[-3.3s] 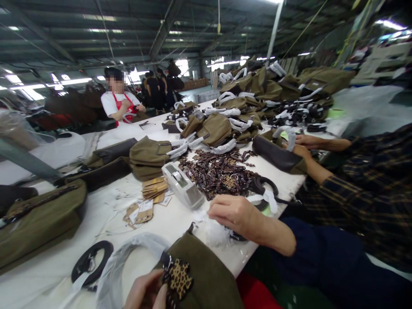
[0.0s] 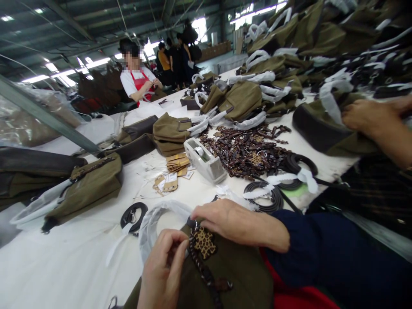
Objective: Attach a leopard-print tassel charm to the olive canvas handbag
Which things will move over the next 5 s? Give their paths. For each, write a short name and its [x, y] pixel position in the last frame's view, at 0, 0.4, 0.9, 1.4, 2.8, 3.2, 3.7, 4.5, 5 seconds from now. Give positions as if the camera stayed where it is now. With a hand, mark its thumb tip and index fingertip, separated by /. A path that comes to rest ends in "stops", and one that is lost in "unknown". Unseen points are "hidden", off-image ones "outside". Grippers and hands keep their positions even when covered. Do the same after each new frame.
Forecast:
olive canvas handbag: [209, 279] [208, 286] [205, 293] [208, 302] [206, 300] [206, 299] [202, 295] [192, 299] [193, 300]
leopard-print tassel charm: [203, 249] [204, 253] [205, 259] [199, 257] [202, 258] [202, 257] [202, 256] [210, 264] [217, 267]
left hand: [186, 243]/[187, 246] [192, 239]/[188, 239] [197, 243]/[192, 246] [190, 244]/[186, 247] [191, 242]/[193, 241] [192, 241]/[191, 242] [189, 242]/[190, 242] [206, 270]/[207, 247] [205, 273]/[212, 260]
right hand: [204, 224]/[197, 224] [202, 237]/[203, 240] [199, 238]/[202, 239] [202, 242]/[209, 243] [196, 245]/[196, 237] [196, 246]/[197, 237] [196, 237]/[196, 237] [201, 235]/[198, 239] [197, 242]/[198, 237]

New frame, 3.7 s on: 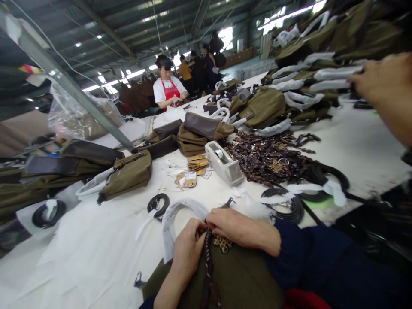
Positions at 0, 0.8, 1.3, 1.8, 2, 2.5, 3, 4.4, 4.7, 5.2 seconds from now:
olive canvas handbag: [216, 276] [214, 280] [212, 281] [213, 278] [213, 278] [214, 275] [216, 271] [221, 274] [219, 275] [216, 262]
leopard-print tassel charm: [216, 247] [223, 254] [230, 257] [228, 253] [228, 253] [233, 249] [233, 251] [230, 250] [230, 252] [226, 224]
left hand: [205, 234]/[206, 233] [220, 259]/[222, 239] [220, 260]/[226, 249] [207, 232]/[210, 234] [205, 235]/[207, 241] [209, 229]/[213, 228] [208, 221]/[210, 225] [207, 221]/[212, 218] [206, 220]/[210, 220] [194, 212]/[196, 214]
right hand: [212, 229]/[211, 229] [217, 228]/[214, 232] [212, 234]/[214, 230] [213, 233]/[216, 229] [214, 234]/[212, 228] [216, 227]/[217, 230] [216, 225]/[214, 223] [214, 220]/[212, 217] [210, 217]/[206, 214] [224, 212]/[225, 214]

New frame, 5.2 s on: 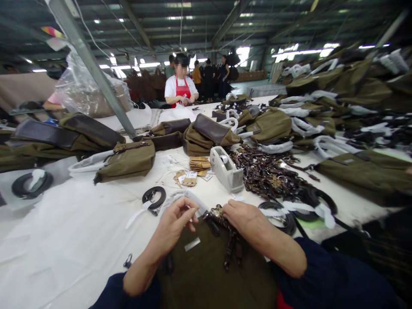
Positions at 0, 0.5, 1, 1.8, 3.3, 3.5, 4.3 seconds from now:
olive canvas handbag: [203, 273] [203, 273] [203, 273] [203, 273] [203, 269] [191, 258] [193, 249]
leopard-print tassel charm: [225, 227] [233, 232] [236, 238] [236, 236] [231, 226] stops
left hand: [199, 209]/[199, 212] [213, 213]/[208, 209] [215, 209]/[214, 212] [214, 210]/[212, 216] unknown
right hand: [224, 215]/[224, 217] [224, 206]/[226, 213] [217, 207]/[215, 209] [216, 206]/[215, 211] [243, 236]/[234, 221] [246, 240]/[239, 223] [246, 244]/[237, 232]

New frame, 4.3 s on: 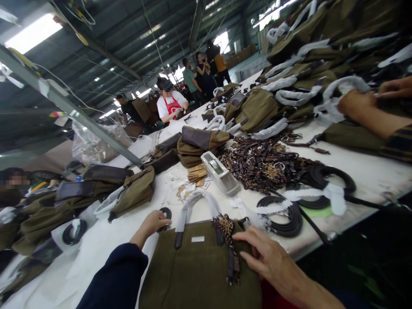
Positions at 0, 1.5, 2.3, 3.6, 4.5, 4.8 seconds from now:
olive canvas handbag: [196, 266] [181, 292] stops
leopard-print tassel charm: [227, 236] [227, 236] [227, 236] [212, 254] [202, 260] [204, 256]
coiled black strap: [164, 217] [124, 212] [154, 217] stops
left hand: [171, 221]/[163, 225] [118, 221]/[127, 215] [191, 235]/[197, 237] [204, 245]/[206, 253] [202, 257]/[203, 265] [204, 262]/[202, 263]
right hand: [245, 252]/[233, 241] [241, 251]/[235, 240] [242, 251]/[233, 241] [230, 269]/[217, 248] [212, 262]/[211, 263] [215, 262]/[213, 265]

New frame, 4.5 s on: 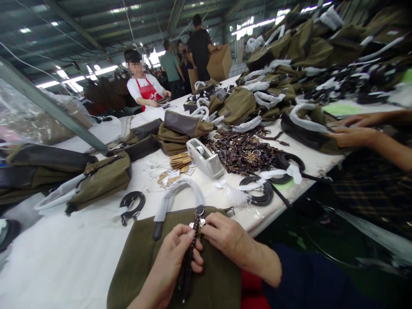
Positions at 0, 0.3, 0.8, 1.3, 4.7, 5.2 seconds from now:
leopard-print tassel charm: [195, 233] [196, 230] [200, 233] [198, 233] [197, 226] [189, 218]
white tissue sheet: hidden hidden hidden hidden [156, 307] [196, 278]
left hand: [197, 228]/[197, 236] [200, 233]/[195, 236] [200, 233]/[191, 226] [202, 233]/[198, 235] [202, 230]/[202, 238] [195, 210]/[192, 220]
right hand: [205, 233]/[203, 235] [207, 233]/[204, 236] [212, 217]/[207, 213] [205, 205]/[206, 205] [188, 293]/[198, 294] [217, 239]/[215, 248]

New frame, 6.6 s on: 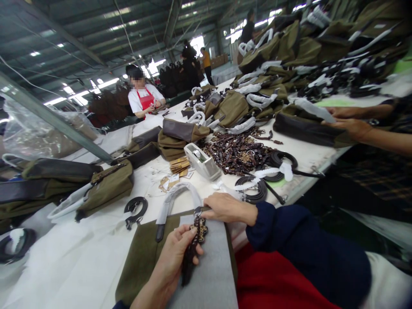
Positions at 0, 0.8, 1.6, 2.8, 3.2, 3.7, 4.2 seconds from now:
olive canvas handbag: [175, 262] [173, 241] [175, 249] stops
leopard-print tassel charm: [197, 235] [198, 229] [195, 235] [179, 241] [174, 246] [170, 243] [168, 246]
white tissue sheet: [207, 268] [193, 268] [185, 276] [184, 253] [166, 256] [163, 253] [162, 257]
left hand: [197, 226]/[199, 234] [199, 225]/[195, 227] [197, 228]/[194, 230] [184, 243]/[192, 240] [202, 258]/[207, 236] [195, 252]/[200, 231] [196, 252]/[199, 231]
right hand: [202, 216]/[209, 210] [209, 216]/[213, 220] [212, 239]/[209, 239] [195, 228]/[199, 229] [196, 227]/[199, 227] [193, 227]/[193, 220] [188, 223]/[186, 221]

